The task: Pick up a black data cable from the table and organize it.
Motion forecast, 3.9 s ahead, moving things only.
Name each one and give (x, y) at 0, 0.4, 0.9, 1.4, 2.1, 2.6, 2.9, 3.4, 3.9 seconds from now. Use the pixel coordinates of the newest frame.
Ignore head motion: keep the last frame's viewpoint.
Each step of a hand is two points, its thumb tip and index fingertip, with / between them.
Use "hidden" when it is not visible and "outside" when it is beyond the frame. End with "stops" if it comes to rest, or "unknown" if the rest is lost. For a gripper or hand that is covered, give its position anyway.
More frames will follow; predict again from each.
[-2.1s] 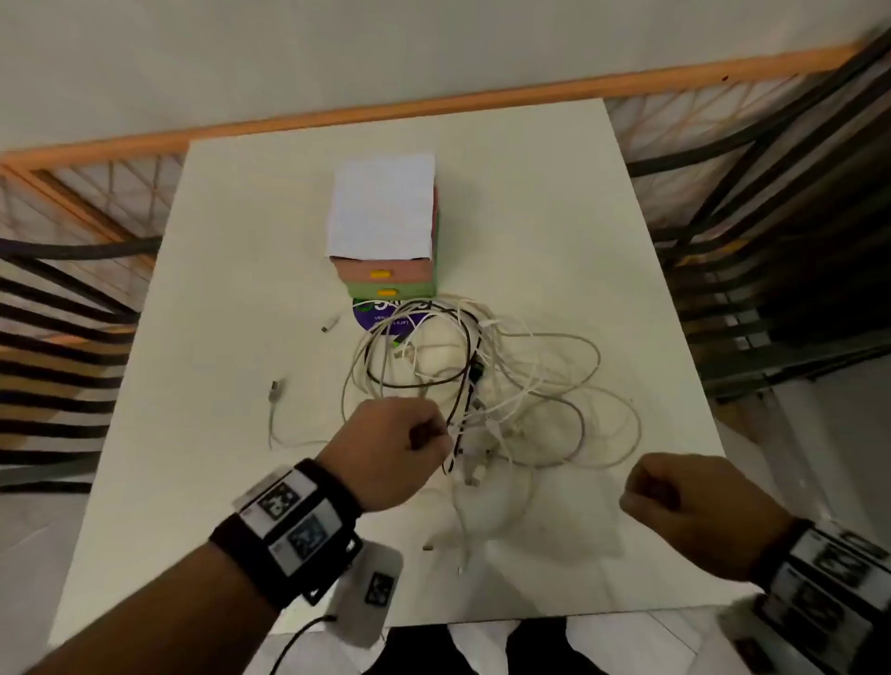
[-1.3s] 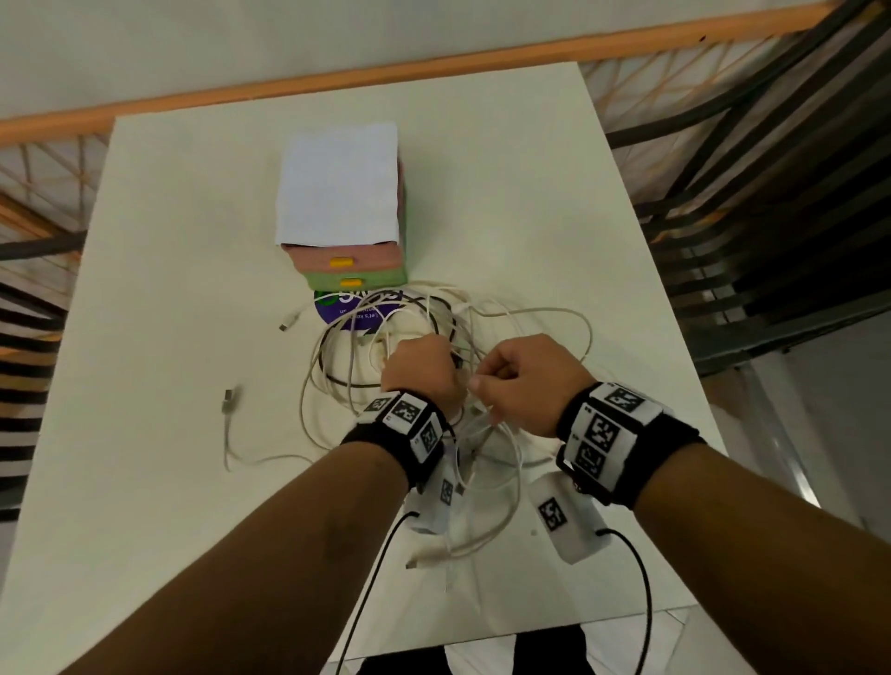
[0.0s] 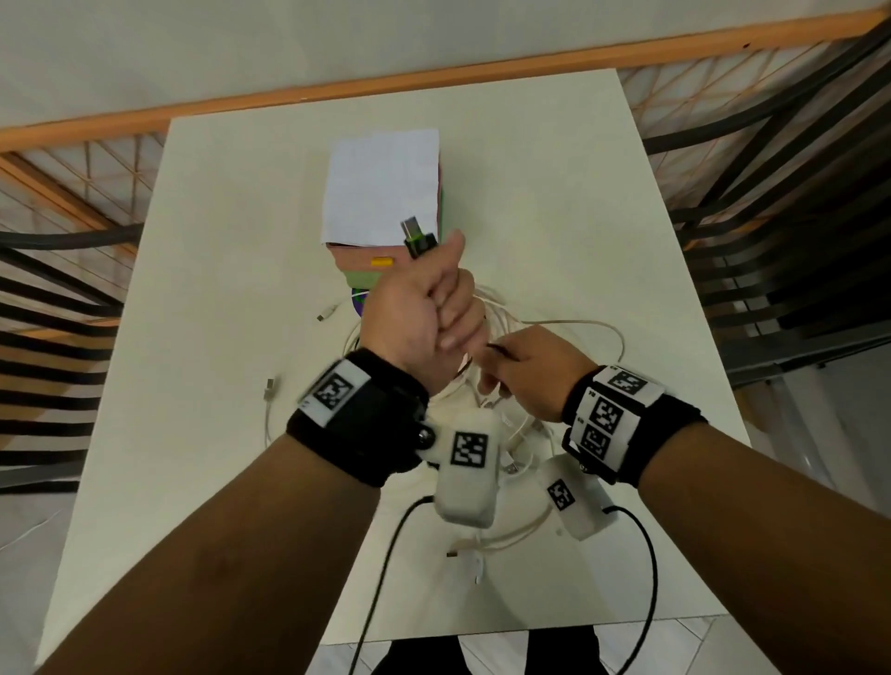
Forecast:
black data cable: (487, 348) (476, 304) (436, 303) (383, 298) (400, 241) (376, 281) (363, 235) (344, 273) (364, 240)
left hand: (482, 251)/(459, 307) (488, 286)/(491, 313) (452, 264)/(464, 283) (452, 278)/(463, 292) (454, 291)/(461, 302) (447, 276)/(454, 297) (444, 265)/(449, 287) (447, 259)/(452, 289) (481, 282)/(472, 267)
right hand: (479, 351)/(481, 384) (477, 338)/(483, 365) (472, 339)/(463, 367) (463, 337)/(454, 358) (459, 336)/(442, 347) (446, 334)/(442, 347) (452, 329)/(455, 335) (448, 334)/(451, 349) (473, 302)/(466, 323)

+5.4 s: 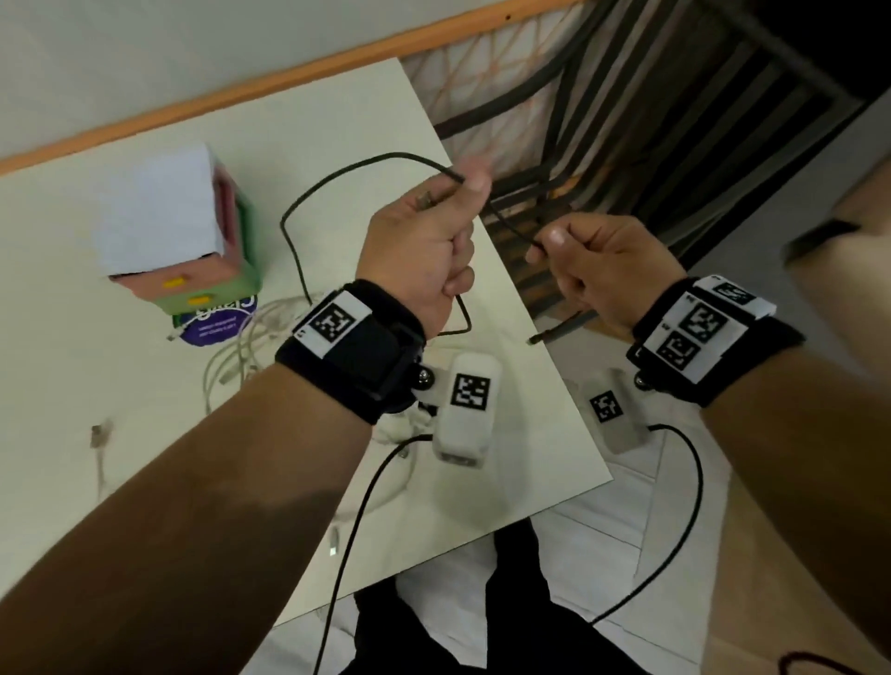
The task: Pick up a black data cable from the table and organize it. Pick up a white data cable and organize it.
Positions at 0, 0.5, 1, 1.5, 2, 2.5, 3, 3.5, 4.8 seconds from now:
black data cable: (418, 160) (568, 228) (473, 325) (320, 300) (340, 382) (387, 398) (374, 437) (388, 396) (382, 369)
white data cable: hidden hidden hidden hidden hidden (351, 361) (373, 372) (347, 322) (339, 283)
left hand: (470, 170)/(485, 174) (617, 240)/(617, 254) (469, 219)/(480, 255) (266, 187)/(267, 228) (320, 268)/(320, 311) (309, 259)/(308, 307) (338, 289)/(325, 324) (375, 265)/(370, 301) (357, 244)/(377, 263)
right hand: (550, 232)/(537, 262) (580, 302)/(581, 318) (513, 340)/(516, 308) (340, 302)/(351, 322) (319, 351)/(270, 235) (430, 402)/(419, 426) (418, 391)/(432, 399) (373, 307)/(384, 319) (380, 307)/(373, 326)

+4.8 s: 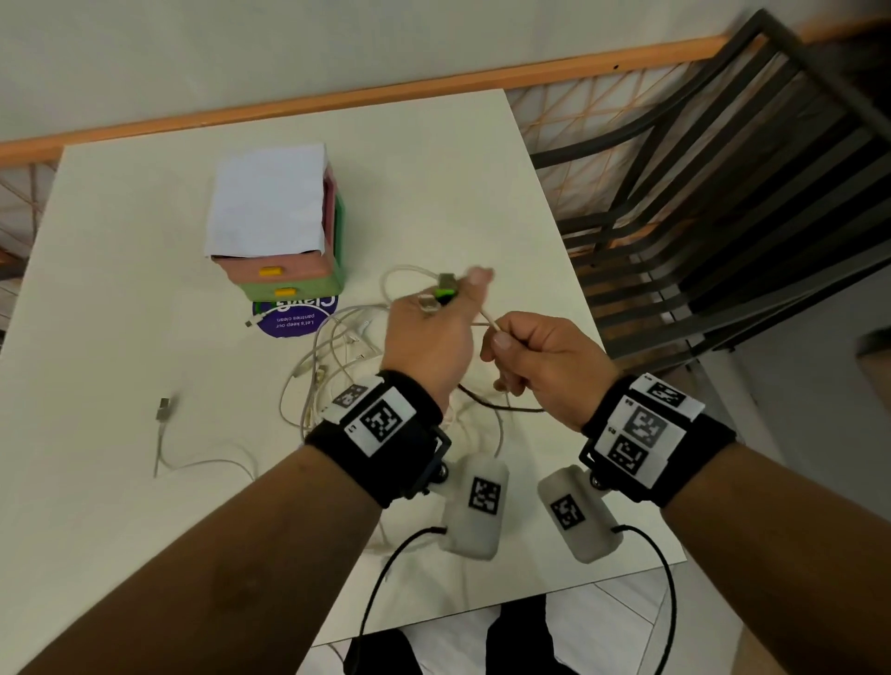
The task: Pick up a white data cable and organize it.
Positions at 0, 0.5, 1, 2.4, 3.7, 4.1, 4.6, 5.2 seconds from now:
black data cable: (487, 404) (470, 391) (476, 398) (437, 401) (447, 397) (520, 359) (650, 382) (696, 421)
white data cable: (480, 313) (411, 270) (452, 282) (333, 250) (343, 196) (497, 218) (708, 297) (814, 359)
left hand: (489, 273)/(499, 294) (468, 266)/(475, 287) (489, 269)/(493, 296) (451, 265)/(448, 305) (482, 264)/(478, 248) (480, 172)/(490, 190) (695, 210)/(698, 234) (800, 301)/(773, 351)
right hand: (491, 338)/(484, 357) (486, 341)/(473, 355) (493, 344)/(478, 345) (446, 332)/(420, 332) (468, 301)/(448, 320) (585, 277)/(560, 300) (739, 348)/(720, 362) (733, 405)/(724, 431)

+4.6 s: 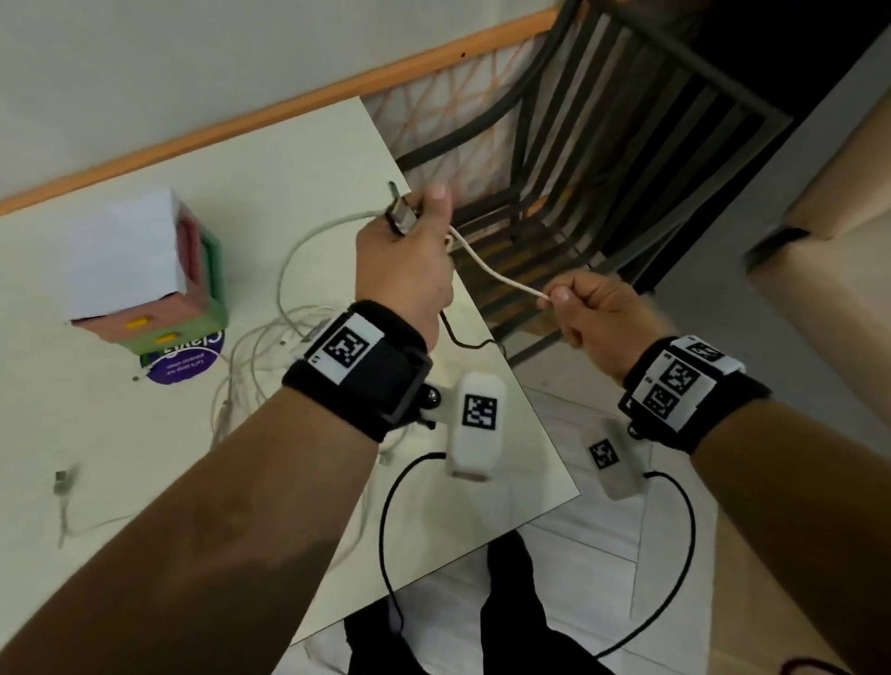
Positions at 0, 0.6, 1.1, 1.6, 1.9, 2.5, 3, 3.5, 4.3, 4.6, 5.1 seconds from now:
black data cable: (464, 344) (514, 369) (462, 346) (457, 368) (485, 377) (483, 382) (486, 364) (485, 364) (452, 358) (447, 392) (362, 386)
white data cable: (473, 257) (577, 292) (481, 312) (489, 331) (515, 353) (525, 304) (526, 328) (520, 345) (457, 354) (448, 381) (362, 376)
left hand: (446, 184)/(468, 203) (566, 242)/(566, 291) (441, 173)/(443, 256) (450, 227)/(393, 276) (488, 237)/(439, 276) (497, 253)/(447, 284) (511, 221)/(463, 262) (486, 279)/(484, 295) (458, 291)/(429, 310) (431, 328)/(447, 315) (327, 296)/(351, 308)
right hand: (557, 293)/(541, 310) (589, 344)/(590, 369) (475, 328)/(495, 287) (502, 300)/(512, 335) (529, 363)/(515, 358) (564, 335)/(552, 337) (545, 362)/(537, 314) (463, 218)/(429, 226) (463, 374)/(461, 365) (402, 296)/(386, 301) (318, 283)/(301, 268)

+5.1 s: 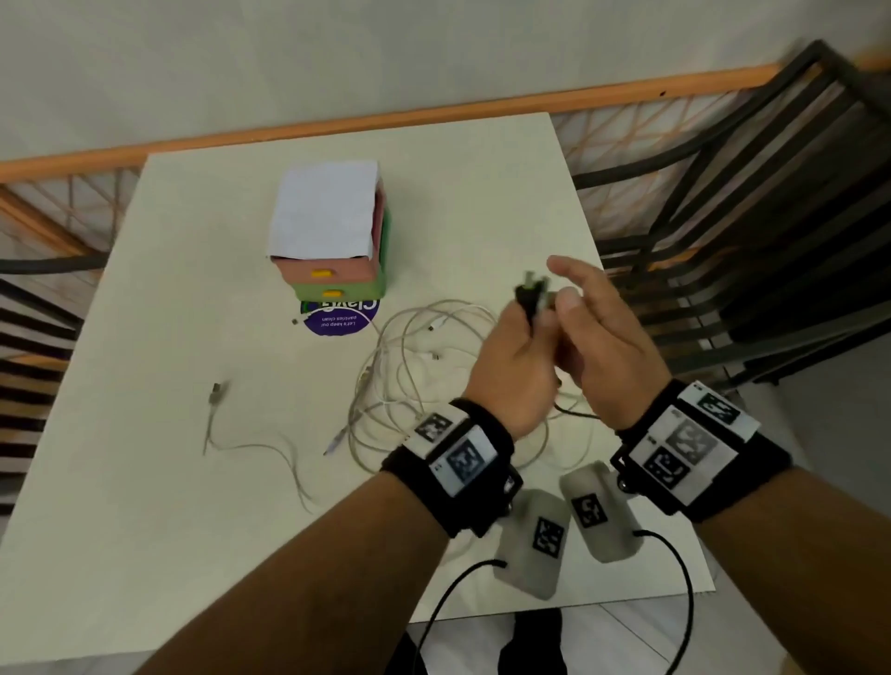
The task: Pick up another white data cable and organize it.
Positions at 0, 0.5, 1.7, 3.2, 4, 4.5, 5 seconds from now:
black data cable: (561, 406) (454, 391) (501, 423) (483, 380) (620, 357) (736, 373) (680, 355)
white data cable: (564, 397) (454, 387) (509, 410) (487, 375) (628, 354) (743, 366) (684, 352)
white data cable: (466, 376) (466, 376) (497, 344) (462, 313) (676, 212) (801, 341) (771, 345)
left hand: (552, 308)/(564, 325) (398, 275)/(406, 319) (487, 350)/(492, 334) (485, 259)/(495, 267) (617, 209)/(598, 279) (733, 214)/(748, 297) (745, 254)/(709, 306)
right hand: (557, 293)/(536, 273) (483, 378)/(516, 426) (489, 319)/(504, 332) (490, 312)/(476, 328) (666, 282)/(641, 297) (713, 371)/(694, 371) (631, 363)/(639, 376)

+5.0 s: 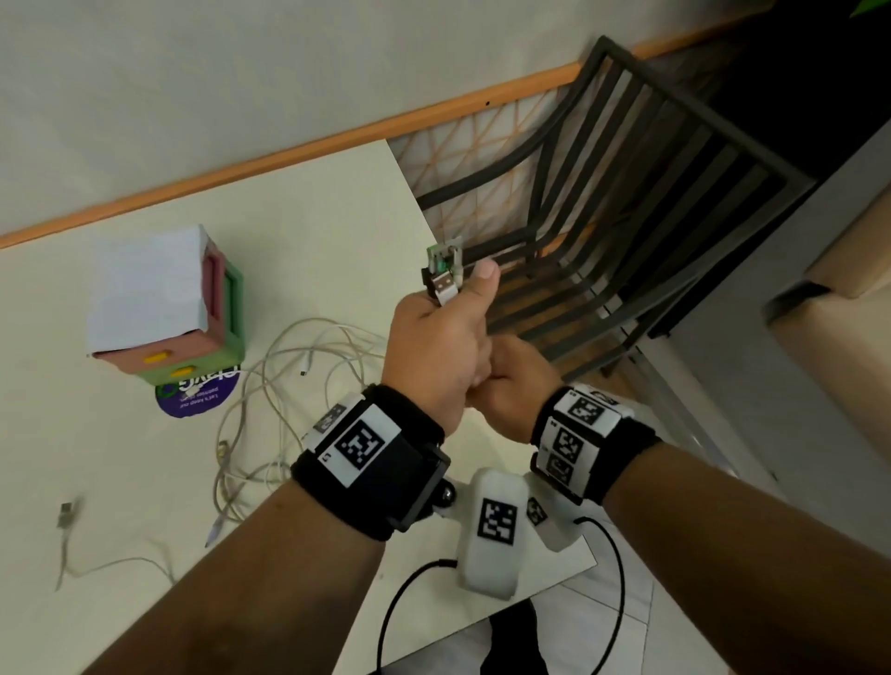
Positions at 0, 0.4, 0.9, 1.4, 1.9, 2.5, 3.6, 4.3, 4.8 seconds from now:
black data cable: (473, 369) (457, 422) (465, 394) (437, 381) (371, 426) (280, 483) (277, 472) (294, 461) (318, 458)
white data cable: (476, 366) (474, 415) (472, 388) (439, 379) (373, 417) (280, 477) (283, 451) (296, 451) (317, 451)
white data cable: (480, 365) (482, 415) (476, 387) (442, 377) (381, 412) (282, 474) (287, 442) (298, 445) (323, 445)
white data cable: (299, 390) (299, 390) (299, 390) (299, 390) (299, 390) (299, 390) (274, 393) (293, 404) (305, 373)
left hand: (491, 270)/(462, 328) (458, 317)/(459, 343) (439, 268)/(447, 323) (392, 272)/(350, 328) (275, 324)/(231, 368) (232, 392)/(248, 421) (252, 384)/(245, 378) (216, 336)/(232, 368) (266, 386)/(268, 384)
right hand: (450, 381)/(459, 393) (446, 333)/(423, 274) (447, 356)/(411, 302) (461, 374)/(479, 397) (460, 416)/(463, 413) (315, 453)/(326, 464) (243, 343)/(251, 353) (285, 397)/(277, 395) (309, 376)/(315, 392)

